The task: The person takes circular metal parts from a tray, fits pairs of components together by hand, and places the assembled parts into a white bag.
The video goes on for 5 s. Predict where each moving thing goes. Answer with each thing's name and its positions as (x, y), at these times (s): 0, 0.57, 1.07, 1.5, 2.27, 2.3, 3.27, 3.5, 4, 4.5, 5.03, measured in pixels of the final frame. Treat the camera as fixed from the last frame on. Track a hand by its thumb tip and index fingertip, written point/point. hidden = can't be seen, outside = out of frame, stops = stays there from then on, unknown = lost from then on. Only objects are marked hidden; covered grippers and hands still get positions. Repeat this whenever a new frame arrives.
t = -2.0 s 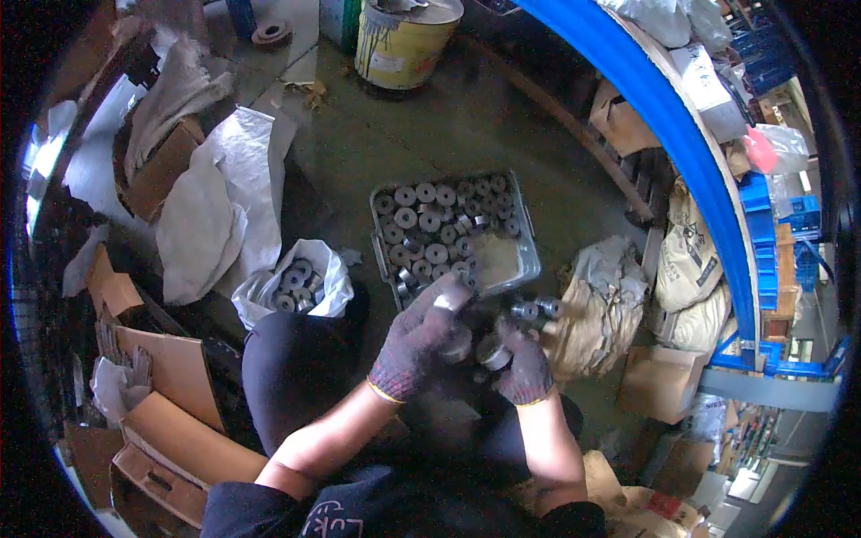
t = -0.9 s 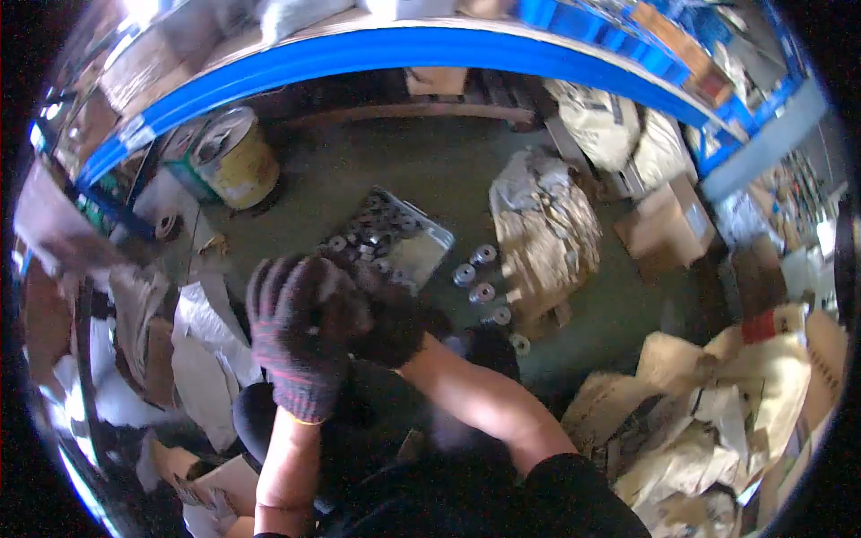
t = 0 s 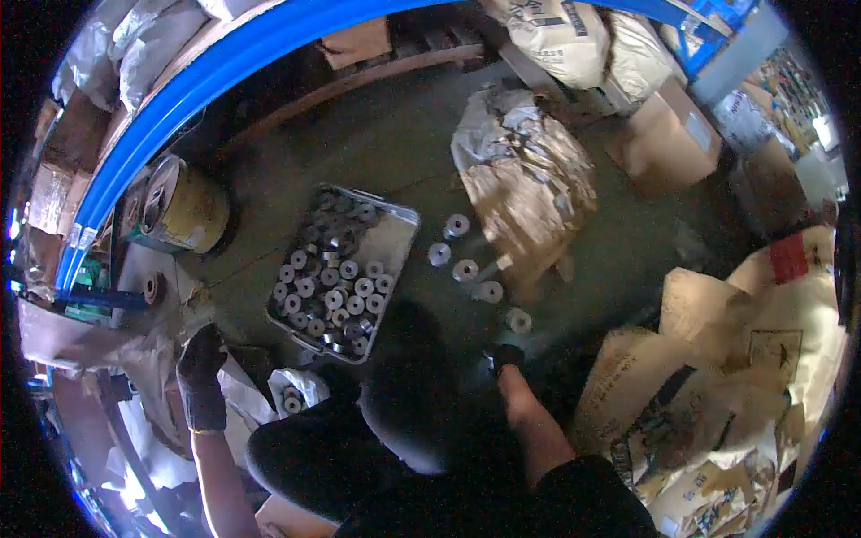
left hand: (212, 349)/(212, 328) (252, 328)/(258, 323) (276, 335)/(282, 333) stops
right hand: (482, 346)/(480, 341) (472, 334)/(471, 326) (354, 267)/(358, 262) (349, 267)/(359, 257) unknown

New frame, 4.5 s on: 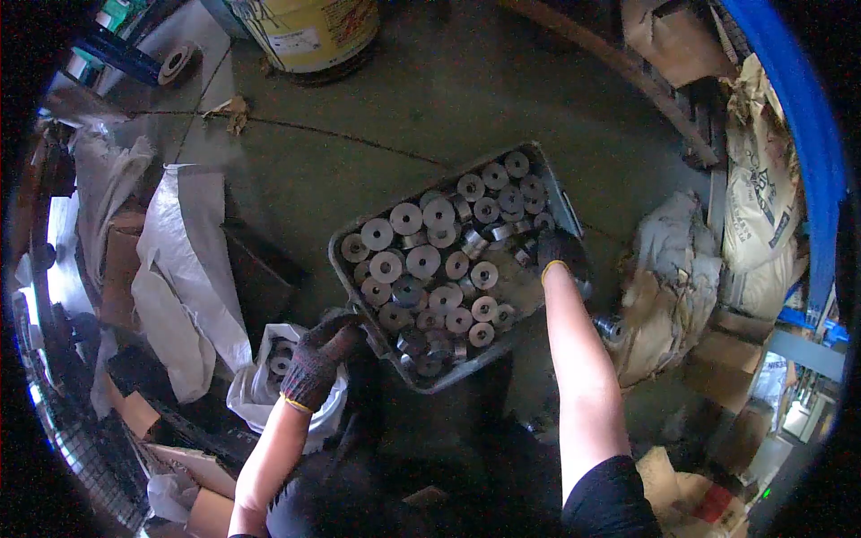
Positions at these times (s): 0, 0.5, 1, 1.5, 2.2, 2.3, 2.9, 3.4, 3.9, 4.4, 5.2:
shiny metal disc with center hole: hidden hidden hidden hidden (535, 419) (534, 533) hidden hidden outside outside outside
shiny metal disc with center hole: hidden hidden hidden hidden (555, 400) (556, 522) hidden hidden hidden hidden outside
left hand: (351, 331)/(357, 321) (351, 331)/(357, 322) (356, 330)/(363, 321) (352, 330)/(359, 323) (444, 439)/(470, 397) outside/(510, 507) outside outside outside outside outside
right hand: (538, 223)/(537, 230) (530, 207)/(532, 206) (538, 223)/(552, 228) (503, 250)/(529, 238) (511, 428)/(564, 384) outside/(573, 486) unknown

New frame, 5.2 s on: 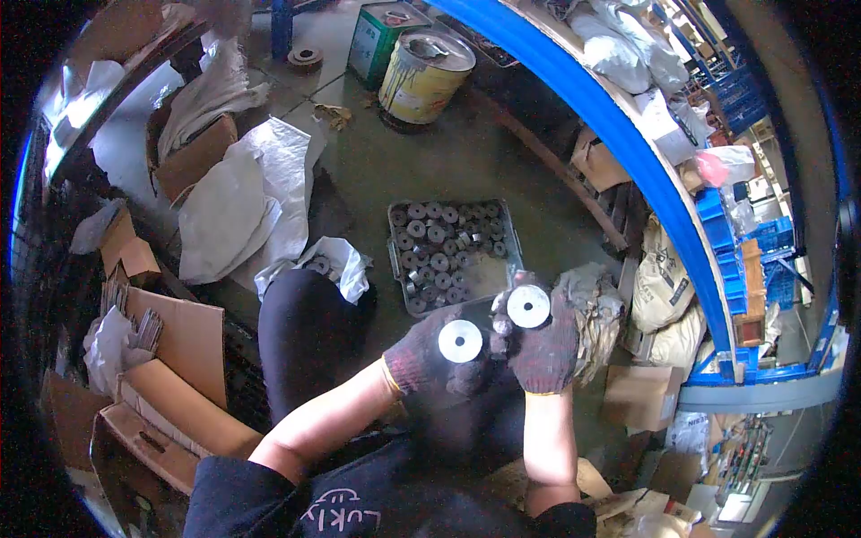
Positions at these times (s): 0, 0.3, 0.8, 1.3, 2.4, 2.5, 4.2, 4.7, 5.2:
shiny metal disc with center hole: (460, 340) (456, 338) (449, 334) (441, 330) (446, 324) (449, 322) hidden hidden hidden
shiny metal disc with center hole: (527, 305) (491, 297) (494, 269) (518, 269) (499, 294) (499, 295) (498, 267) (496, 260) (502, 276)
left hand: (479, 366)/(489, 333) (474, 306)/(493, 309) (478, 334)/(482, 317) (450, 335)/(462, 336) (432, 297)/(470, 310) (437, 300)/(472, 307) (334, 271)/(327, 258) (400, 205)/(395, 190) (542, 256)/(532, 261)
right hand: (558, 289)/(520, 280) (474, 301)/(503, 270) (472, 268)/(504, 244) (529, 248)/(524, 249) (524, 273)/(500, 274) (522, 275)/(499, 275) (521, 254)/(495, 248) (523, 249)/(493, 243) (542, 282)/(519, 265)

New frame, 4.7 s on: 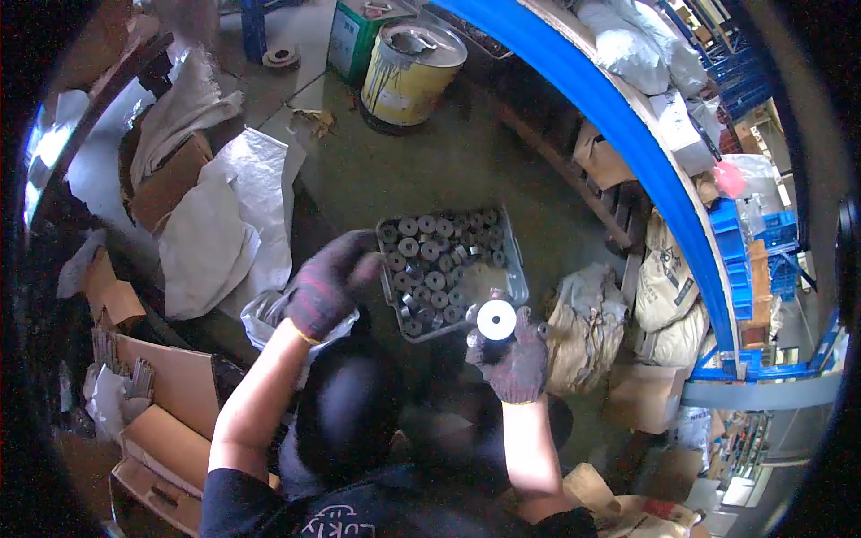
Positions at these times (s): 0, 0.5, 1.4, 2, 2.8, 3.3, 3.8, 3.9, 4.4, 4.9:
shiny metal disc with center hole: (496, 320) (503, 343) (515, 392) (510, 373) (504, 391) (505, 373) (503, 374) (508, 377) (635, 406) hidden
left hand: (380, 263)/(373, 240) (550, 324)/(537, 318) (503, 380)/(504, 347) (517, 399)/(517, 362) (505, 367)/(508, 354) (495, 364)/(504, 333) (502, 403)/(492, 335) (505, 402)/(496, 342) (486, 278)/(486, 276) (477, 276)/(489, 266)
right hand: (528, 308)/(492, 298) (548, 342)/(523, 319) (560, 369)/(519, 362) (534, 364)/(504, 365) (534, 370)/(510, 362) (545, 359)/(511, 345) (548, 356)/(507, 342) (550, 360)/(509, 346) (646, 410)/(638, 401) (522, 432)/(521, 435)

